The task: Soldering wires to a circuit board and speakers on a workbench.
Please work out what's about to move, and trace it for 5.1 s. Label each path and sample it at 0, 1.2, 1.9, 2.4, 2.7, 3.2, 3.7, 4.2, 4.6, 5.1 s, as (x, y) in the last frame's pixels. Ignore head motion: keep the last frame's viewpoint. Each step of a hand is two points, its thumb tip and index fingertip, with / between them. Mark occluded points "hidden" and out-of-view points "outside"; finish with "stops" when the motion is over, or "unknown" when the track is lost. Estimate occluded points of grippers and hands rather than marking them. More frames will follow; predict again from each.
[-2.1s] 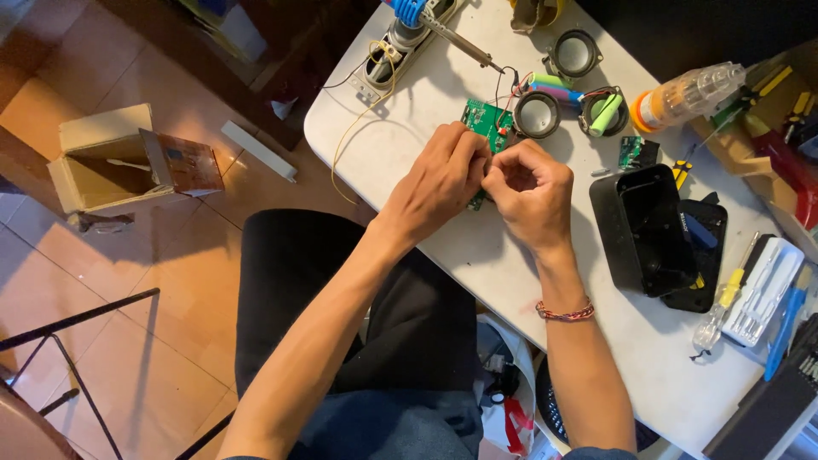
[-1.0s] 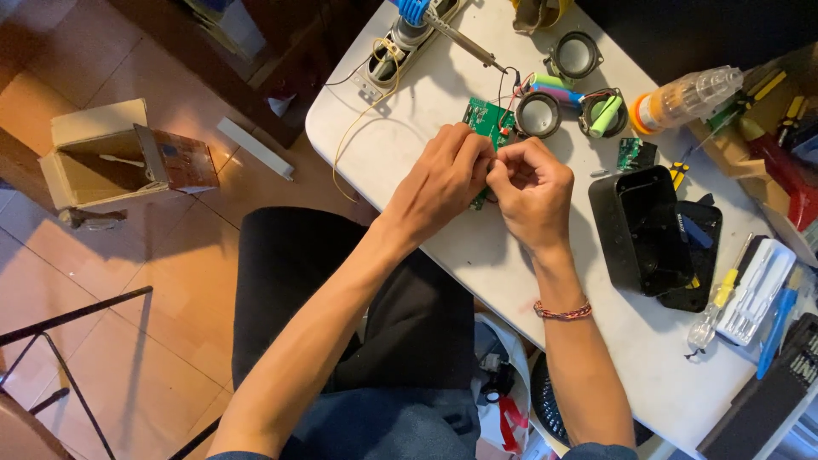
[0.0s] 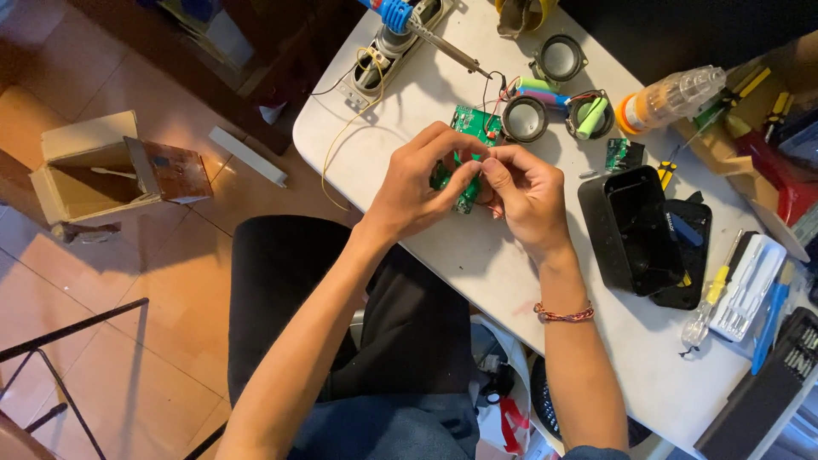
thin red and black wires: (484, 161) (506, 174) (527, 167) (512, 170) (508, 172) (493, 176) (490, 168) stops
left hand: (478, 160)/(486, 148) (467, 149)/(471, 143) (462, 177)/(477, 164) (460, 203)/(493, 172) (468, 189)/(485, 170) (481, 168)/(483, 164) (478, 172)/(486, 160) (478, 164)/(491, 156) stops
right hand: (486, 158)/(477, 166) (499, 213)/(492, 208) (555, 154)/(583, 134) (519, 165)/(538, 143) (506, 167)/(519, 163) (495, 165)/(509, 153) (494, 160)/(499, 150) (495, 157)/(497, 153) (495, 162)/(495, 153) (489, 163)/(496, 154)

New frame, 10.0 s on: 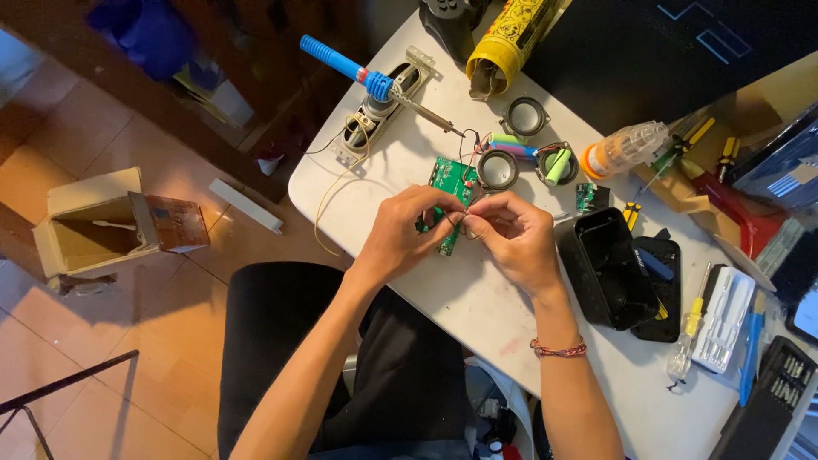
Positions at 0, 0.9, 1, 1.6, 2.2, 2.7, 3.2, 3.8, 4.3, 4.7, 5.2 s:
left hand: (458, 215)/(464, 210) (457, 221)/(456, 217) (460, 223)/(457, 218) (460, 227)/(462, 217) (456, 226)/(460, 223) (456, 229)/(460, 227) (456, 228)/(458, 224) stops
right hand: (463, 214)/(468, 208) (469, 212)/(468, 215) (469, 212)/(470, 217) (472, 208)/(470, 214) (474, 212)/(470, 223) (469, 221)/(472, 224) (477, 217)/(474, 230) (472, 221)/(474, 226) (479, 214)/(476, 220) (469, 224)/(471, 224) (481, 216)/(477, 216)

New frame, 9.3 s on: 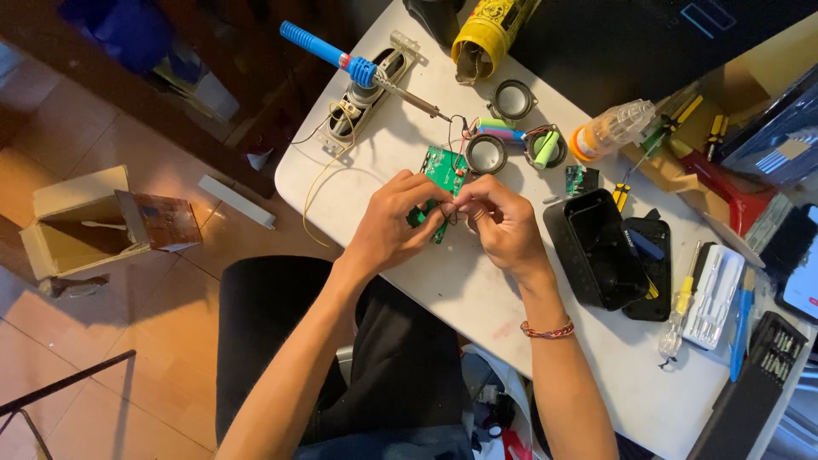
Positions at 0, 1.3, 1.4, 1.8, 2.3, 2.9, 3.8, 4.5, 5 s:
left hand: (443, 208)/(448, 210) (445, 212)/(444, 218) (444, 213)/(444, 219) (446, 214)/(442, 220) (447, 211)/(443, 217) (444, 198)/(449, 189) (443, 197)/(448, 193) stops
right hand: (463, 197)/(456, 201) (456, 203)/(450, 210) (453, 206)/(450, 212) (452, 211)/(451, 213) (453, 204)/(452, 211) (459, 194)/(460, 181) (456, 196)/(457, 188) (460, 195)/(459, 192) (473, 186)/(472, 181)

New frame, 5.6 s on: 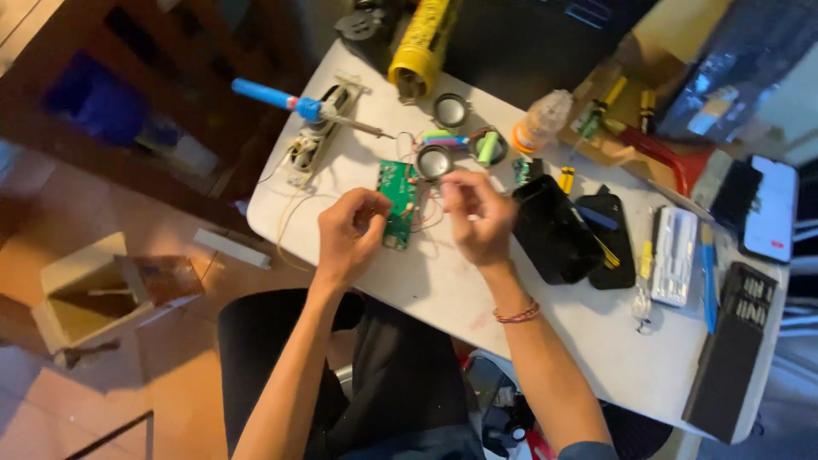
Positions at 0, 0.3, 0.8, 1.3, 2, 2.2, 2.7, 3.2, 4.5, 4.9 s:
right hand: (447, 185)/(446, 180) (412, 215)/(404, 211) (425, 219)/(421, 220) (457, 185)/(455, 173) (463, 142)/(467, 115) (442, 134)/(450, 117) (456, 124)/(454, 106) (488, 126)/(457, 80) (458, 103)/(453, 89) (418, 136)/(422, 140)

